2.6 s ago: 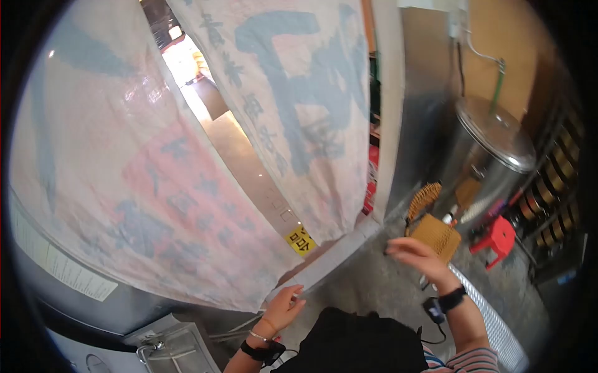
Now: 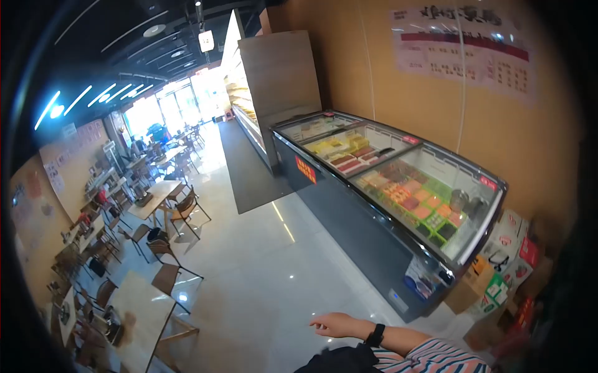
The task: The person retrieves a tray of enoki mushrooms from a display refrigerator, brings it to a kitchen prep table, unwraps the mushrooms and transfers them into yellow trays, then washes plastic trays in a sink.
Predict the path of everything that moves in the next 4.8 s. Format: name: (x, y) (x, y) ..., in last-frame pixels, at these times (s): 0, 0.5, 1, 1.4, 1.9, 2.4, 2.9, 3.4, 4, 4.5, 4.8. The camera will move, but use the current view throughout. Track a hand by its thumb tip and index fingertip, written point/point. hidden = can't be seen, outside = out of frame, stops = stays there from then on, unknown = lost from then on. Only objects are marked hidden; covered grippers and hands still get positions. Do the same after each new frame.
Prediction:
sliding glass refrigerator lid: (316, 126) (316, 126) (316, 126) (316, 126) (316, 126) (316, 126) (318, 135) (326, 147) (349, 155) stops

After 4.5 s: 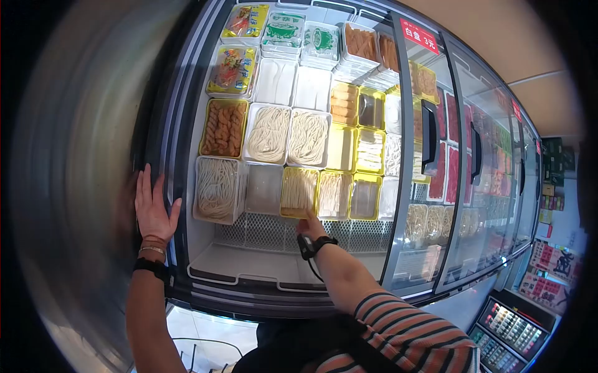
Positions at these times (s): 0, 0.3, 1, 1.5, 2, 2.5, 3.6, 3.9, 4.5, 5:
yellow tray of enoki mushrooms: (299, 192) (300, 201) (335, 194) (331, 194) (402, 245) (447, 322) (441, 330) (434, 334) (439, 322) (435, 319)
yellow tray of enoki mushrooms: (334, 195) (334, 195) (330, 210) (323, 208) hidden hidden hidden hidden hidden hidden
sliding glass refrigerator lid: (455, 159) (455, 159) (455, 159) (455, 159) (455, 159) (445, 168) (333, 133) (324, 140) stops
left hand: (176, 196)/(160, 173) (176, 196)/(160, 172) (176, 197)/(160, 172) (176, 197)/(160, 172) (175, 192)/(159, 171) (447, 180)/(453, 165) (217, 146)/(229, 127) (187, 209)/(183, 181) (156, 227)/(154, 215) (146, 264)/(144, 262)
right hand: (302, 210)/(302, 210) (310, 225)/(309, 221) (345, 206)/(337, 211) (330, 216)/(333, 210) (423, 272)/(407, 254) (443, 341)/(442, 322) (434, 348)/(432, 332) (424, 352)/(423, 337) (437, 347)/(434, 324) (432, 343)/(429, 323)

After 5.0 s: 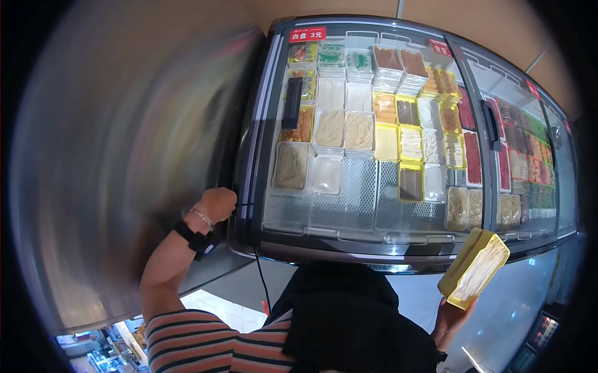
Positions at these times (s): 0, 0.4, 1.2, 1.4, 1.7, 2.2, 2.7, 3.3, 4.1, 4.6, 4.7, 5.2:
yellow tray of enoki mushrooms: (477, 269) (478, 250) (479, 283) (480, 281) (474, 295) (499, 335) (535, 316) hidden hidden hidden hidden hidden
sliding glass refrigerator lid: (369, 138) (369, 138) (378, 129) (383, 133) (399, 133) (399, 133) (399, 133) hidden hidden hidden hidden hidden
left hand: (229, 204)/(228, 204) (192, 223)/(192, 223) (302, 117)/(305, 113) (300, 116)/(302, 114) (327, 120)/(328, 105) (494, 247)/(504, 232) (513, 236)/(517, 217) (567, 272)/(568, 270) unknown
right hand: (477, 296)/(472, 278) (483, 276)/(476, 259) (477, 311)/(477, 289) (480, 308)/(478, 285) (476, 320)/(472, 300) (494, 353)/(494, 341) (531, 331)/(530, 323) unknown

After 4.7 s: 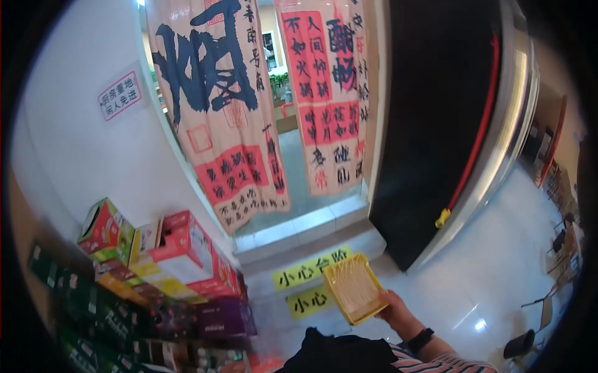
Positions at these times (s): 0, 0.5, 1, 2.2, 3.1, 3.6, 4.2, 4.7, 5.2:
yellow tray of enoki mushrooms: (356, 288) (323, 173) (294, 107) (264, 79) (229, 94) (216, 96) (199, 95) (199, 92) (203, 90)
split door curtain with calligraphy: (266, 112) (271, 94) (403, 125) hidden hidden hidden hidden hidden hidden
left hand: (245, 369)/(242, 361) (300, 139)/(301, 130) (229, 191)/(227, 195) (257, 83)/(265, 84) (236, 95)/(240, 97) (216, 96)/(220, 98) (196, 98)/(199, 99) (197, 94)/(199, 95) (201, 91)/(203, 92)
right hand: (384, 290)/(372, 296) (340, 175)/(340, 179) (307, 105)/(307, 110) (271, 74)/(275, 80) (262, 74)/(261, 75) (246, 90)/(246, 93) (219, 87)/(218, 89) (215, 89)/(214, 91) (218, 84)/(219, 86)

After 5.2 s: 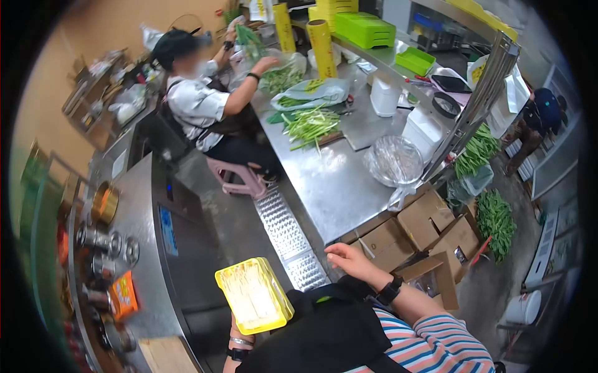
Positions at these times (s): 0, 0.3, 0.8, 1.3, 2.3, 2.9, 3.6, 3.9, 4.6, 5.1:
yellow tray of enoki mushrooms: (252, 296) (259, 215) (332, 181) (343, 179) stops
pile of cut green stalks: (311, 126) (311, 126) (311, 126) (311, 126) (297, 109) (287, 108) (293, 105) stops
pale blue plastic bag with yellow label: (313, 94) (313, 94) (313, 94) (313, 94) (310, 87) (306, 86) (310, 83) (308, 85) stops
left hand: (240, 299)/(251, 293) (248, 208)/(262, 211) (329, 160)/(337, 175) (314, 156)/(323, 144) (295, 108)/(307, 100) (290, 112)/(301, 103) (340, 105)/(344, 104) (341, 101)/(342, 99) (351, 113)/(351, 115) (284, 120)/(285, 120)
right hand: (330, 255)/(326, 250) (332, 209)/(329, 211) (348, 199)/(344, 205) (354, 200)/(348, 205) (360, 212)/(354, 215) (358, 210)/(350, 214) stops

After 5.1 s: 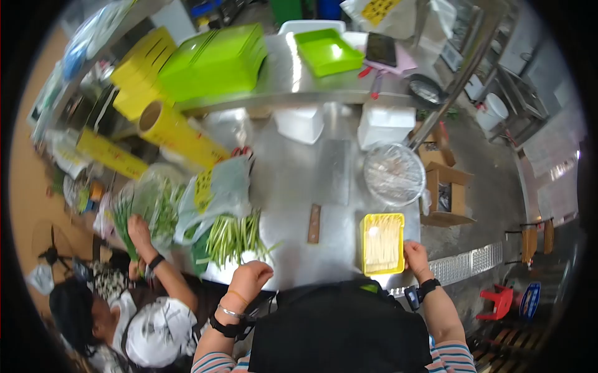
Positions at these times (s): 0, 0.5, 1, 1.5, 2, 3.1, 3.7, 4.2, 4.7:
cleaver with wooden handle: (331, 183) (331, 183) (331, 183) (331, 183) (331, 183) (277, 212) (267, 154) (272, 151) (272, 151)
pile of cut green stalks: (234, 239) (234, 239) (217, 241) (225, 239) stops
left hand: (273, 274)/(270, 270) (279, 251)/(283, 235) (256, 233)/(258, 220) (308, 249)/(303, 248) (283, 240)/(275, 229) (285, 249)/(281, 245) (299, 178)/(294, 178) (327, 240)/(329, 232) (368, 265)/(362, 257)
right hand: (405, 239)/(403, 249) (405, 240)/(402, 248) (405, 240)/(402, 248) (403, 243)/(399, 251) (403, 242)/(399, 250) (404, 239)/(402, 250) (404, 240)/(402, 250) (404, 242)/(401, 248) (400, 259)/(401, 251)

